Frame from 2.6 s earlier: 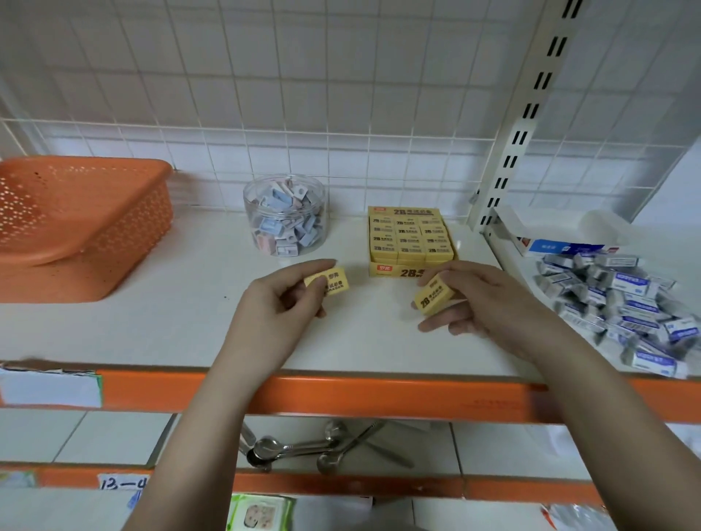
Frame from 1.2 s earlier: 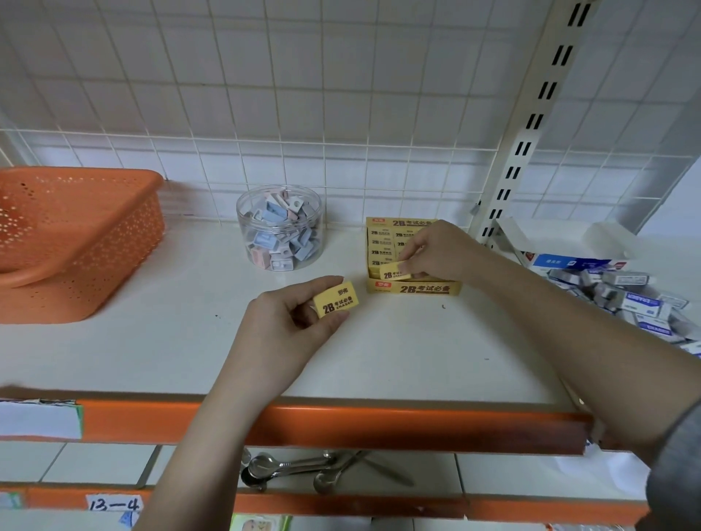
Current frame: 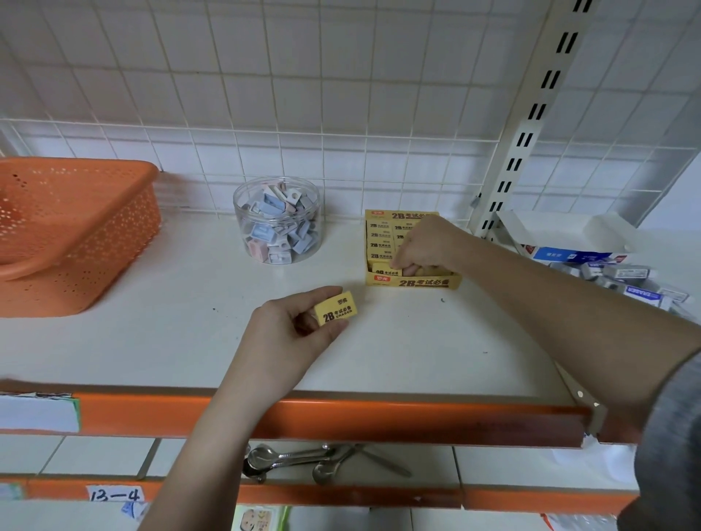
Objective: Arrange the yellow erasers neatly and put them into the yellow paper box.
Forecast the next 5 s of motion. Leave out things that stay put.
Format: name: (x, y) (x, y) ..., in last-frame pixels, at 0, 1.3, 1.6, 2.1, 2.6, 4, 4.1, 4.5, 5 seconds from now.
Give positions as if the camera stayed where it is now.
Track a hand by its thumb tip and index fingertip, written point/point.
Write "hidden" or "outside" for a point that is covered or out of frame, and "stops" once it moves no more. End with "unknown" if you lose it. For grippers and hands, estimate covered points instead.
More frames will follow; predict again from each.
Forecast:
yellow 2B eraser: (335, 309) (369, 321) (370, 320) (370, 320) (370, 320) (367, 318) (362, 313) (363, 264) (380, 268)
yellow 2B eraser: (384, 268) (417, 239) (430, 241) (424, 255) (383, 266) (372, 265) (372, 265) hidden hidden
left hand: (346, 319)/(349, 288) (378, 329)/(379, 309) (378, 264)/(373, 243) (376, 264)/(380, 234) (379, 262)/(379, 233) (371, 325)/(370, 312) (366, 320)/(367, 307) (360, 274)/(359, 252) (373, 262)/(375, 250)
right hand: (393, 264)/(398, 262) (421, 236)/(422, 235) (436, 239)/(435, 240) (427, 251)/(430, 253) (390, 266)/(401, 264) (383, 266)/(381, 278) (384, 269)/(383, 284) (418, 258)/(407, 268) (479, 293)/(464, 286)

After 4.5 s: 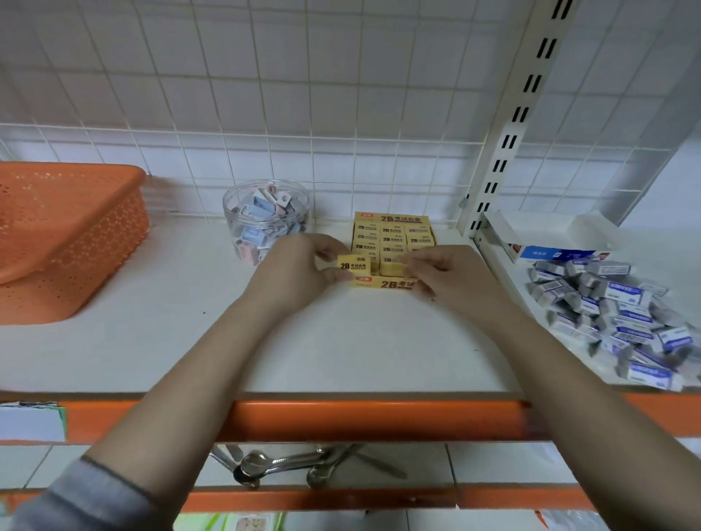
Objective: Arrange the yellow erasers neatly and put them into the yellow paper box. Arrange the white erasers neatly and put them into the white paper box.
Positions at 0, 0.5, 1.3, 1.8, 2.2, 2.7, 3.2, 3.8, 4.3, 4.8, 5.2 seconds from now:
yellow 2B eraser: (354, 265) (370, 268) (358, 269) (358, 269) (358, 269) (358, 269) hidden hidden hidden hidden hidden
yellow paper box of erasers: (393, 251) (393, 251) (393, 252) (391, 251) (390, 253) (366, 248) stops
white eraser with blue label: hidden hidden hidden hidden hidden hidden hidden hidden (601, 265) outside outside
left hand: (351, 275)/(349, 254) (364, 263)/(366, 252) (353, 278)/(362, 259) (345, 291)/(361, 262) (331, 283)/(346, 254) (318, 306)/(323, 290) (350, 288)/(356, 287) (548, 286)/(546, 277) (540, 287)/(536, 280) (610, 274)/(586, 252) (594, 268)/(586, 252)
right hand: (408, 259)/(397, 268) (468, 291)/(453, 285) (431, 253)/(441, 272) (426, 258)/(425, 244) (396, 255)/(404, 217) (388, 289)/(375, 234) (439, 260)/(430, 230) (645, 279)/(622, 259) (614, 268)/(590, 252) outside outside

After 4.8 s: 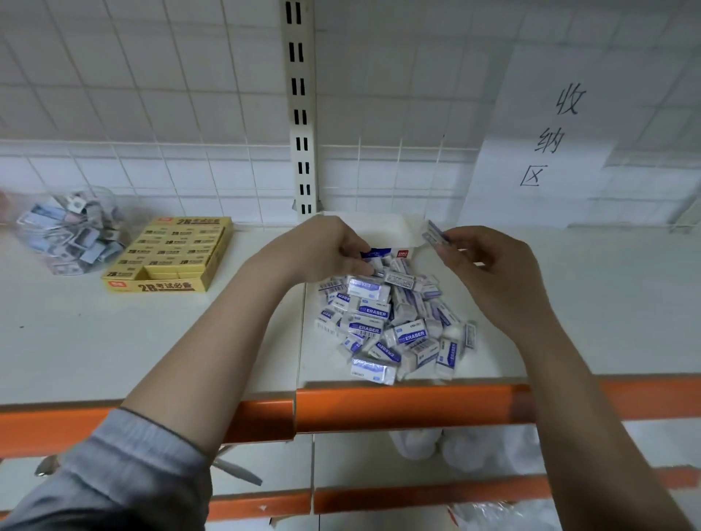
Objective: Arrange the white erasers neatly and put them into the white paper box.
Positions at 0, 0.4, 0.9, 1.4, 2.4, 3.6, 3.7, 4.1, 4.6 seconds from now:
white eraser with blue label: (435, 234) (443, 246) (433, 256) (440, 251) (391, 239) (335, 226) stops
white eraser with blue label: (370, 263) (372, 259) (348, 250) (345, 259) (308, 243) (274, 246) (274, 244) (260, 228) (335, 205)
left hand: (373, 271)/(370, 249) (367, 265)/(371, 250) (336, 243)/(351, 233) (337, 272)/(344, 242) (292, 234)/(309, 212) (260, 233)/(264, 222) (261, 232)/(263, 228) (258, 228)/(262, 205) (339, 202)/(337, 196)
right hand: (438, 244)/(437, 238) (443, 257)/(445, 246) (432, 264)/(428, 244) (441, 249)/(437, 245) (399, 247)/(382, 225) (341, 226)/(345, 228) (341, 230)/(345, 232) (355, 230)/(351, 231) (384, 234)/(375, 235)

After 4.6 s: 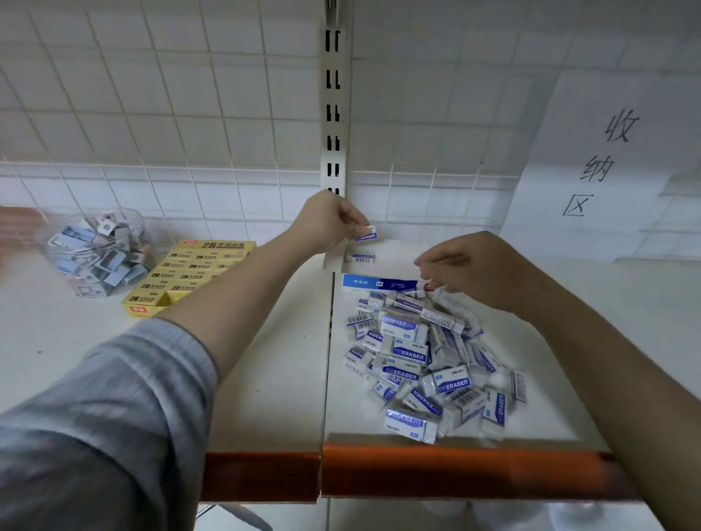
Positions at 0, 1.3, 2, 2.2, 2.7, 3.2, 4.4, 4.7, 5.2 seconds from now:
white eraser with blue label: (365, 233) (367, 253) stops
white eraser with blue label: hidden (434, 317) (479, 301) (490, 310) (482, 316) (461, 247) (404, 247) (392, 253) (389, 255)
white eraser with blue label: (403, 328) (403, 328) (403, 328) (398, 331) (377, 306) (357, 297) (327, 284) (318, 278) (324, 275)
left hand: (369, 229)/(367, 224) (360, 248)/(368, 246) (409, 320)/(413, 305) (402, 339)/(408, 311) (386, 305)/(393, 295) (360, 296)/(368, 270) (322, 287)/(333, 260) (313, 281)/(322, 254) (325, 289)/(325, 263)
right hand: (420, 267)/(410, 268) (432, 319)/(424, 305) (474, 304)/(478, 290) (479, 315)/(487, 299) (472, 327)/(478, 296) (458, 251)/(451, 242) (408, 247)/(392, 240) (397, 252)/(387, 247) (394, 257)/(387, 254)

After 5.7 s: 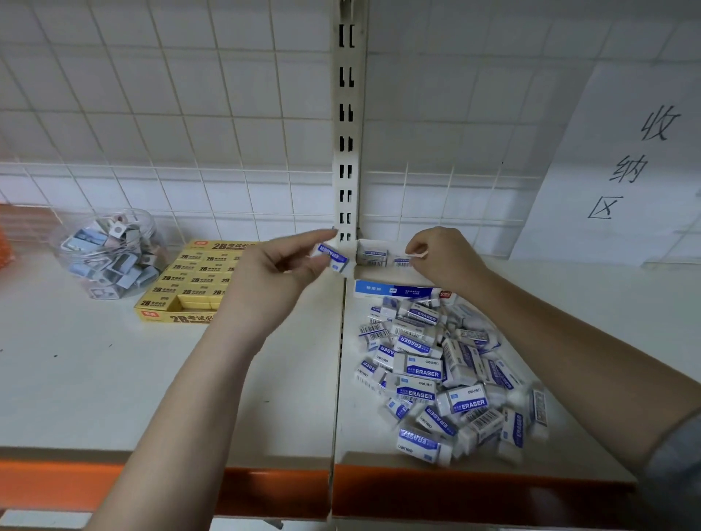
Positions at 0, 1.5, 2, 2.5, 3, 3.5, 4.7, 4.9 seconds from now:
white eraser with blue label: (334, 258) (408, 254) (412, 256) (409, 257) stops
white eraser with blue label: hidden (458, 373) (457, 368) (462, 354) (514, 329) (526, 316) (439, 258) (436, 255)
white eraser with blue label: (414, 342) (414, 342) (414, 342) (414, 342) (414, 342) (409, 322) (367, 317) (370, 313)
left hand: (329, 255)/(337, 228) (413, 244)/(419, 241) (416, 254)/(419, 249) (409, 244)/(420, 245) (406, 330)/(418, 316) (410, 333)/(414, 308) (368, 329)/(361, 303) (367, 324)/(364, 301)
right hand: (414, 255)/(407, 249) (442, 394)/(438, 360) (438, 379)/(447, 358) (454, 371)/(457, 360) (538, 336)/(535, 331) (542, 331)/(549, 327) (440, 270)/(433, 236) (449, 251)/(431, 240)

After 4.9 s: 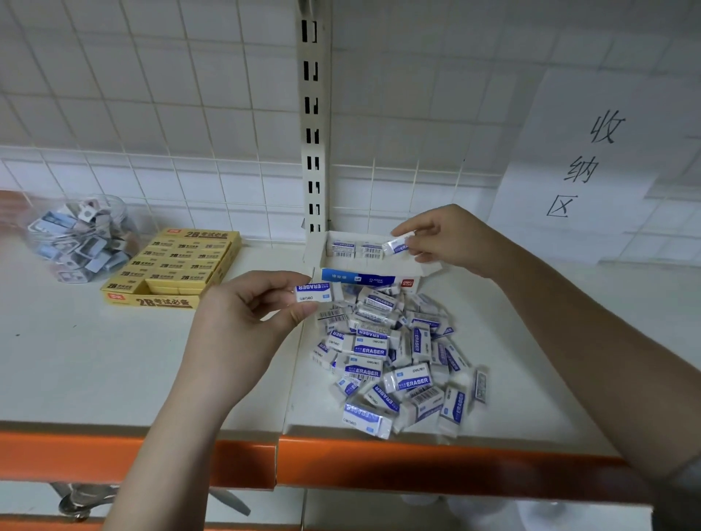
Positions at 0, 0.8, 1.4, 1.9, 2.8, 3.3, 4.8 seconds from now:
white eraser with blue label: (319, 292) (318, 274) (310, 261) (384, 222) (398, 249) (402, 251) (399, 255)
white eraser with blue label: (409, 379) (409, 379) (409, 379) (409, 379) (407, 376) (424, 351) (447, 308)
left hand: (317, 303)/(313, 280) (315, 286)/(309, 267) (304, 269)/(307, 244) (382, 216)/(385, 208) (404, 243)/(413, 238) (401, 243)/(407, 242) (364, 352)/(370, 331)
right hand: (408, 241)/(394, 231) (404, 246)/(401, 241) (402, 251)/(400, 255) (402, 331)/(402, 323) (408, 382)/(395, 365) (424, 362)/(419, 349) (448, 321)/(455, 299)

